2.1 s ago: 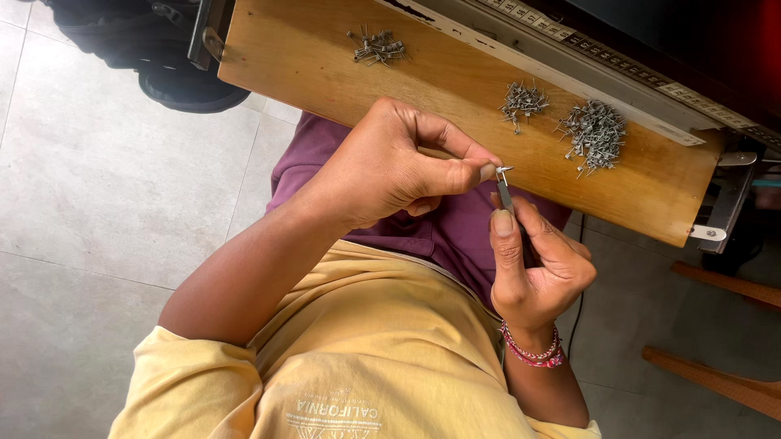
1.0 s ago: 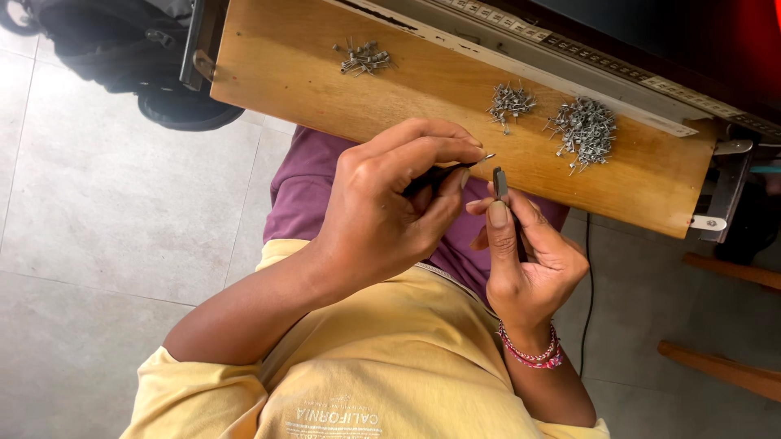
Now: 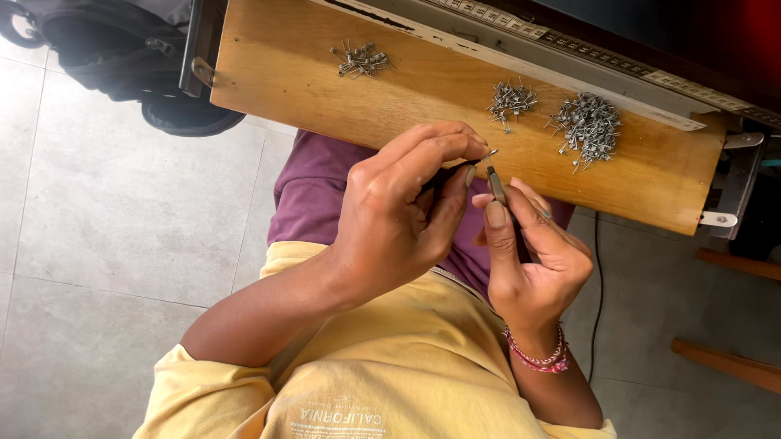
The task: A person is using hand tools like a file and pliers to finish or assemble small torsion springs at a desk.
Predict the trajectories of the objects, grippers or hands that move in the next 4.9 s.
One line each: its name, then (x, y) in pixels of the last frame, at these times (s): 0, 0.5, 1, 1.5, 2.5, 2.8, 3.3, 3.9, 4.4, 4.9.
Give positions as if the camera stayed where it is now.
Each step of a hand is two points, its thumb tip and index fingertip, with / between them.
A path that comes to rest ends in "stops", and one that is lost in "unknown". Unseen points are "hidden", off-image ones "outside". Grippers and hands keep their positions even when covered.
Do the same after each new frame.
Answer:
black-handled flat-nose pliers: (502, 202) (506, 202) (529, 192) (541, 149) (576, 147) (566, 160) (556, 179) (501, 197) (488, 198) (489, 194)
small dark piece with wire prongs: (486, 156) (483, 157) (472, 146) hidden hidden hidden hidden hidden hidden hidden
small dark piece with wire prongs: hidden hidden hidden hidden hidden (493, 162) (500, 179) (472, 152) (467, 159) (467, 158)
left hand: (459, 166)/(478, 153) (461, 166)/(473, 157) (456, 152)/(467, 147) (347, 146)/(385, 102) (340, 97)/(394, 25) (486, 172)/(488, 162) (492, 181)/(497, 175) (463, 160)/(469, 153) (460, 167)/(462, 158) (458, 166)/(459, 157)
right hand: (495, 205)/(485, 193) (502, 205)/(490, 188) (526, 200)/(521, 177) (526, 139)/(543, 133) (535, 143)/(564, 134) (524, 172)/(545, 153) (506, 183)/(534, 170) (490, 197)/(496, 177) (481, 198)/(482, 176) (482, 194)/(486, 175)

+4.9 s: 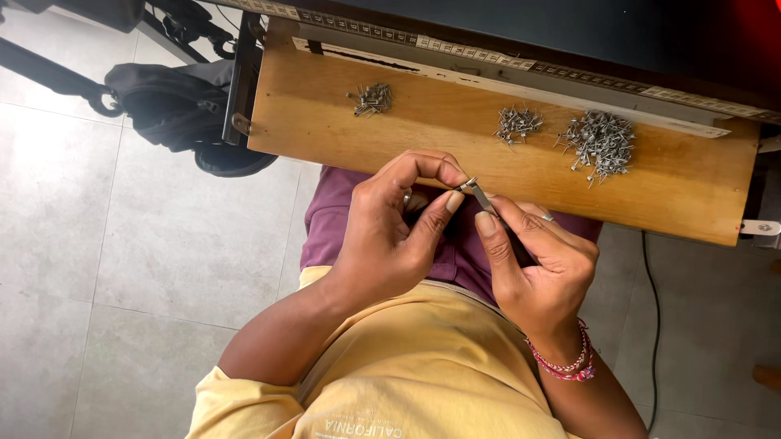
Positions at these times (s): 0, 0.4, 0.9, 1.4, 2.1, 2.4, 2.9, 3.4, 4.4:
black-handled flat-nose pliers: (493, 216) (490, 208) (488, 212) (489, 217) (502, 219) (507, 221) (511, 226) (510, 219) (503, 219)
small dark piece with wire prongs: (467, 184) (466, 171) (470, 175) (471, 178) (483, 184) (490, 188) (495, 192) (480, 190) (485, 196)
left hand: (456, 193)/(458, 185) (436, 189)/(454, 174) (460, 195)/(466, 175) (451, 194)/(465, 188) (470, 191)/(482, 180) (477, 198)/(489, 187) (481, 202)/(492, 191) (470, 202)/(474, 188) (454, 201)/(468, 197)
right hand: (485, 217)/(489, 198) (481, 208)/(488, 194) (483, 215)/(480, 197) (481, 221)/(483, 198) (493, 221)/(500, 209) (499, 223)/(505, 203) (505, 225)/(511, 206) (507, 220)/(497, 208) (499, 223)/(501, 207)

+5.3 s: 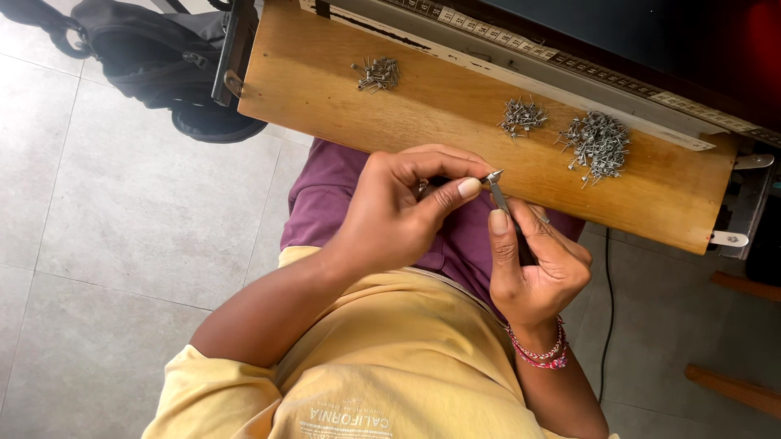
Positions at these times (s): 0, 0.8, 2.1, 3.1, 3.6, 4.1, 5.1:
black-handled flat-nose pliers: (506, 215) (503, 216) (503, 214) (676, 197) stops
orange-handled snips: hidden hidden hidden hidden outside (713, 118) (527, 226)
small dark piece with wire prongs: (492, 178) (492, 181) (497, 177) (473, 148) (482, 140) (475, 134) (514, 159)
left hand: (479, 184)/(489, 178) (482, 177)/(486, 182) (481, 185)/(493, 174) (462, 165)/(464, 157) (472, 159)/(467, 155) (464, 157)/(462, 151) (500, 186)/(500, 175)
right hand: (500, 214)/(505, 195) (499, 221)/(502, 202) (497, 220)/(507, 204) (665, 194)/(686, 185) (774, 159)/(779, 147) unknown

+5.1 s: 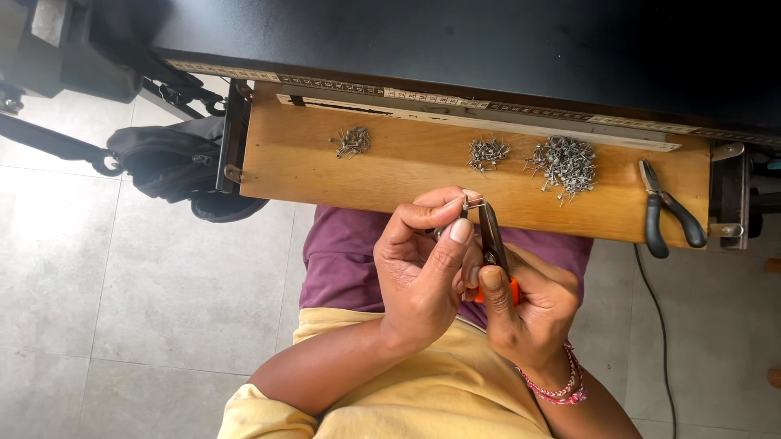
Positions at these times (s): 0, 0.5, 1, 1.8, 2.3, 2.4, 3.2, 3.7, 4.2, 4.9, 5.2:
black-handled flat-nose pliers: (660, 200) (660, 200) (660, 200) (660, 200) (660, 200) (652, 205) (496, 173) (519, 174) (519, 175) (456, 184) (417, 178)
orange-handled snips: (494, 259) (495, 260) (497, 259) (730, 9) hidden hidden hidden hidden hidden hidden hidden
small dark piece with wire prongs: (466, 204) (469, 204) (472, 205) (473, 232) hidden hidden hidden hidden hidden hidden hidden
small dark piece with wire prongs: hidden hidden hidden hidden hidden hidden hidden hidden hidden (350, 160) (363, 189)
left hand: (460, 228)/(456, 220) (462, 230)/(458, 220) (466, 230)/(462, 220) (462, 238)/(471, 228) (352, 200)/(382, 166) (335, 199)/(365, 159) (335, 188)/(346, 154) (363, 173)/(363, 143) (387, 155)/(387, 149) (348, 173)/(349, 136) (364, 198)/(366, 177)
right hand: (489, 270)/(476, 293) (489, 276)/(477, 292) (491, 274)/(475, 290) (683, 20)/outside (653, 197)/(678, 180) (623, 214)/(663, 194) (483, 168)/(489, 161) (500, 169)/(508, 164) (503, 165)/(512, 161) (438, 186)/(444, 170) (421, 178)/(411, 171)

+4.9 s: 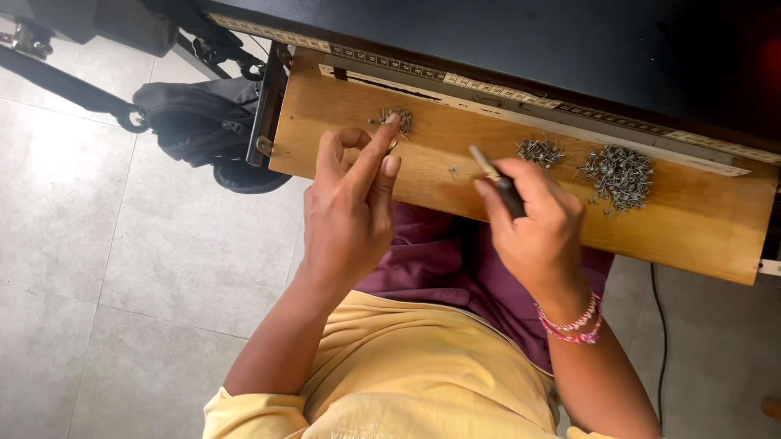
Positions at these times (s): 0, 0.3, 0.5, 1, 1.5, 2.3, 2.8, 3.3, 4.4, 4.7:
black-handled flat-nose pliers: (502, 183) (459, 172) (510, 187) (546, 207) (508, 244) (500, 243) (513, 242) stops
small dark piece with wire prongs: (393, 145) (405, 179) (436, 200) (483, 225) (471, 207) (481, 203) (494, 203) (489, 203) (494, 213) (493, 212)
left hand: (389, 160)/(396, 118) (403, 188)/(411, 167) (431, 207)/(431, 199) (470, 228)/(473, 223) (458, 216)/(467, 206) (448, 239)/(472, 205) (472, 219)/(491, 204) (477, 217)/(488, 201) (481, 214)/(488, 215) (484, 216)/(485, 218)
right hand: (481, 182)/(490, 166) (462, 172)/(454, 163) (467, 195)/(485, 178) (494, 218)/(521, 198) (504, 248)/(497, 217) (492, 246)/(498, 226) (502, 239)/(508, 225) (503, 239)/(504, 225) (505, 254)/(509, 234) (505, 253)/(508, 233)

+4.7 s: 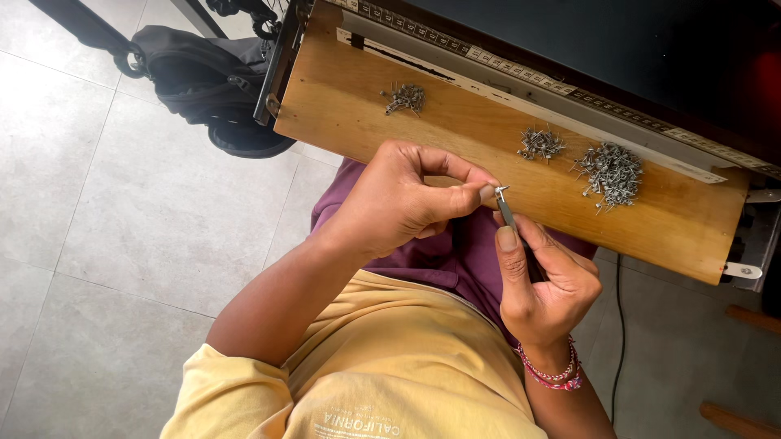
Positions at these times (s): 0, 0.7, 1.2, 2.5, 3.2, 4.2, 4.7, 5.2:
black-handled flat-nose pliers: (510, 223) (510, 225) (510, 221) (515, 226) (538, 264) (537, 311) (537, 311) hidden
orange-handled snips: outside outside outside outside outside outside (766, 218) (563, 223)
small dark piece with wire prongs: (499, 190) (496, 178) (503, 184) (508, 183) (488, 155) (468, 146) (507, 132) (562, 163)
left hand: (493, 191)/(491, 195) (483, 187)/(489, 180) (474, 194)/(496, 185) (478, 191)/(501, 182) (473, 175)/(479, 156) (458, 165)/(456, 157) (497, 160)/(500, 144) (543, 192)/(549, 181)
right hand: (506, 231)/(509, 215) (504, 230)/(501, 211) (500, 229)/(498, 212) (501, 228)/(514, 208) (532, 263)/(540, 242) outside outside/(751, 189) (570, 241)/(528, 260)

